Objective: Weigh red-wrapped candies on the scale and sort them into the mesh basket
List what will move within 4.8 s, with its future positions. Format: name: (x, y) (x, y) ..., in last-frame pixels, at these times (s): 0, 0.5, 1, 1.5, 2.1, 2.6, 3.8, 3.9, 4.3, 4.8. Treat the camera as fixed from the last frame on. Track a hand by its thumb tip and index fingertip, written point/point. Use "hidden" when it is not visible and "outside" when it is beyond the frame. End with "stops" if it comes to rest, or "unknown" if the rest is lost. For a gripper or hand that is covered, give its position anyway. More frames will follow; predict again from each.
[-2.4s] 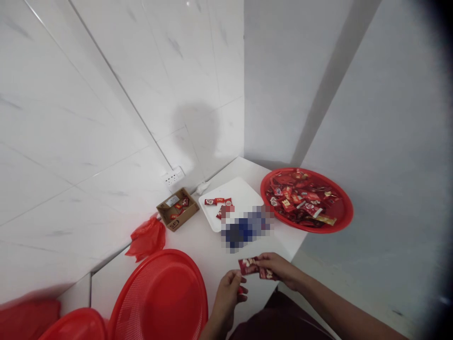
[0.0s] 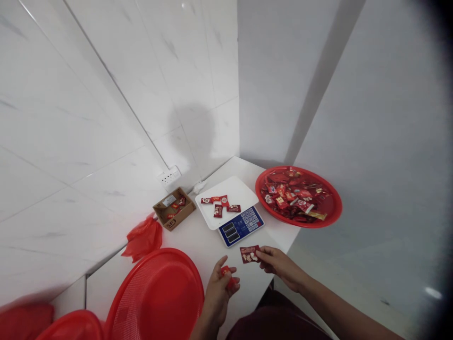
small bright red candy: (228, 276) (228, 272) (229, 270) (229, 271) (247, 279) (245, 283) (245, 279) (245, 279) (247, 277) (271, 222)
left hand: (231, 269)/(226, 257) (232, 268)/(231, 267) (231, 268)/(232, 270) (231, 271)/(228, 266) (246, 275)/(243, 278) (247, 279)/(242, 285) (248, 275)/(250, 288) (247, 275)/(249, 288) (249, 274)/(250, 289) (212, 263)/(205, 252)
right hand: (254, 251)/(257, 258) (255, 250)/(255, 255) (253, 249)/(252, 253) (234, 238)/(234, 242) (246, 274)/(251, 279) (246, 281)/(248, 284) (246, 279)/(248, 284) (246, 278)/(248, 284) (248, 278)/(252, 284) (273, 222)/(273, 226)

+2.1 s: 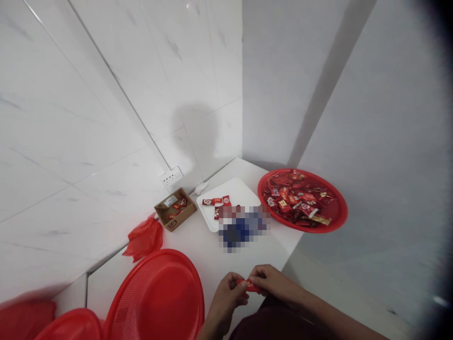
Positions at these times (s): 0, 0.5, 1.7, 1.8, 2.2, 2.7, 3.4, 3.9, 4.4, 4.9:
small bright red candy: (247, 284) (245, 288) (245, 284) (245, 284) (248, 282) (273, 226) hidden hidden hidden hidden
left hand: (246, 281)/(244, 283) (247, 285)/(242, 291) (248, 280)/(251, 294) (247, 280)/(250, 294) (249, 279)/(250, 295) (212, 266)/(205, 255) (212, 251)/(204, 237) (227, 206)/(214, 195) (235, 201)/(228, 194) (225, 192)/(225, 193)
right hand: (247, 280)/(251, 284) (247, 287)/(249, 289) (247, 285)/(249, 289) (246, 284)/(249, 290) (248, 284)/(252, 290) (275, 226)/(275, 230) (283, 225)/(281, 216) stops

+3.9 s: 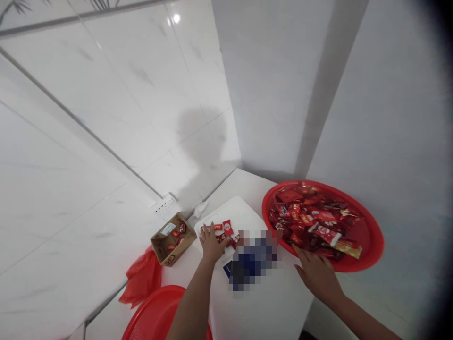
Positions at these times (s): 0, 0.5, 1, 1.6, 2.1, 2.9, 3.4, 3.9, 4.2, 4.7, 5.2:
bunch of red and white candies: (218, 229) (221, 225) (222, 227) (175, 318) (179, 314) (179, 314) (179, 314) (179, 314) (179, 314) (179, 314) hidden
bunch of dark red candies: (234, 241) (234, 241) (234, 241) (234, 241) (234, 241) (224, 232) (173, 304) outside outside hidden hidden
left hand: (227, 237)/(212, 223) (237, 230)/(228, 220) (224, 220)/(225, 219) (182, 310)/(186, 313) (224, 256)/(216, 245) (225, 233)/(231, 231) (173, 314)/(176, 318) outside outside outside (244, 313)/(238, 288)
right hand: (300, 260)/(292, 246) (301, 259)/(292, 244) (302, 260)/(293, 245) (301, 261)/(293, 247) (301, 261)/(292, 246) (303, 261)/(293, 246) (302, 263)/(295, 249) (301, 265)/(295, 251) (301, 265)/(295, 250) (297, 264)/(293, 247) (296, 245)/(294, 222)

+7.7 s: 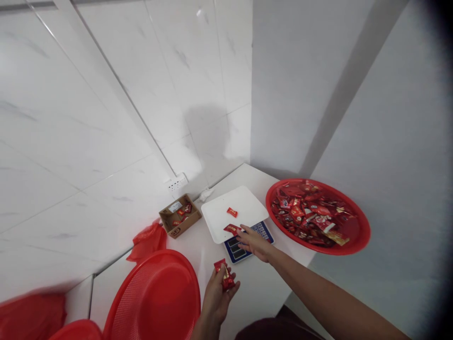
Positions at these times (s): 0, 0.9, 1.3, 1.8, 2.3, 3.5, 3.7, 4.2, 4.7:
red and gold candy: (233, 230) (243, 210) stops
red and gold candy: (225, 274) (229, 221) stops
red and silver candy: hidden hidden hidden hidden hidden hidden (282, 250) (274, 269) (263, 237)
orange-red candy packet: hidden hidden hidden hidden hidden hidden (289, 249) (282, 276) (264, 272)
small red-wrapped candy: hidden hidden hidden hidden hidden hidden hidden (259, 272) (241, 274)
large square dark red packet: hidden hidden hidden hidden hidden hidden (289, 260) (277, 288) (256, 284)
left hand: (225, 264)/(225, 265) (233, 291)/(231, 285) (237, 297)/(233, 292) (246, 283)/(240, 279) (251, 262)/(244, 261) (282, 245)/(275, 244) (290, 250)/(278, 241) (269, 265)/(271, 265) (249, 264)/(250, 264)
right hand: (237, 230)/(236, 227) (252, 263)/(250, 257) (292, 288)/(285, 279) (310, 230)/(306, 224) (294, 223)/(285, 212) (307, 215)/(306, 208) (290, 247)/(281, 238) (281, 265)/(264, 256) (262, 235)/(261, 239)

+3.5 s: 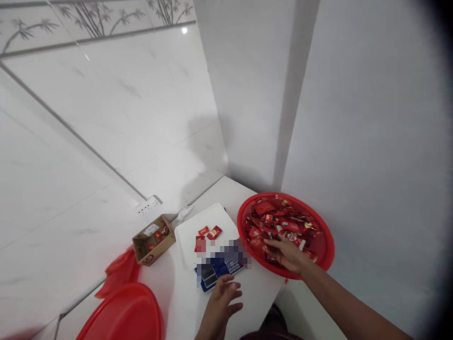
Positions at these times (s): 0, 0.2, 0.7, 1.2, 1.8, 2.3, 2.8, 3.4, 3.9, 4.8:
red and silver candy: hidden (237, 284) (232, 305) (231, 262) (210, 246) stops
orange-red candy packet: hidden (235, 289) (232, 317) (222, 308) (224, 313) (231, 313) (228, 258) (219, 243) stops
small red-wrapped candy: hidden hidden (213, 313) (194, 317) (197, 320) (201, 319) (196, 320) (209, 327) (239, 289) hidden
large square dark red packet: hidden (239, 298) (230, 331) (215, 323) (216, 330) (221, 330) (217, 330) outside (214, 333) (216, 315)
long bright red candy: hidden hidden hidden hidden hidden hidden hidden hidden outside (203, 337)
left hand: (233, 282)/(231, 278) (234, 291)/(232, 275) (221, 306)/(228, 302) (201, 305)/(207, 302) (203, 309)/(210, 307) (206, 310)/(216, 309) (198, 310)/(209, 311) (220, 331)/(225, 333) (206, 332)/(206, 321) (203, 310)/(208, 304)
right hand: (263, 242)/(265, 233) (238, 285)/(235, 271) (223, 310)/(217, 294) (223, 265)/(224, 269) (212, 329)/(213, 325) (222, 317)/(226, 320) (226, 262)/(226, 262) (212, 328)/(209, 327) (236, 285)/(240, 289) (210, 317)/(219, 317)

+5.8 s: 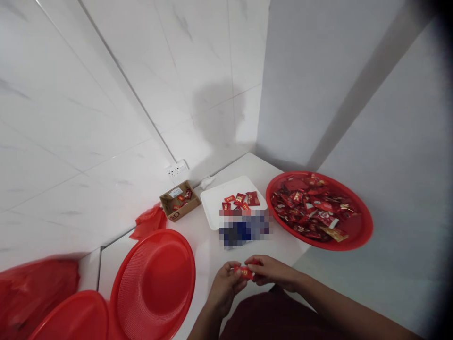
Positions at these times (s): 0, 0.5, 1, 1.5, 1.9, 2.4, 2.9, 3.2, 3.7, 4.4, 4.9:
long bright red candy: (245, 273) (247, 276) (236, 287) (227, 291) (227, 286) (231, 276) (244, 252) (249, 236) (250, 235) (246, 218) (240, 211)
left hand: (241, 269)/(239, 266) (244, 271)/(240, 280) (233, 272)/(234, 287) (222, 278)/(226, 294) (219, 277)/(223, 290) (223, 272)/(227, 283) (218, 267)/(219, 279) (215, 272)/(216, 284) (217, 275)/(216, 281) (225, 282)/(219, 279) (223, 282)/(218, 279)
right hand: (246, 266)/(245, 266) (245, 277)/(249, 279) (233, 283)/(243, 291) (226, 287)/(233, 295) (226, 280)/(232, 287) (231, 272)/(236, 277) (246, 250)/(250, 257) (254, 236)/(257, 241) (254, 235)/(256, 239) (247, 219)/(251, 222) (240, 211)/(242, 213)

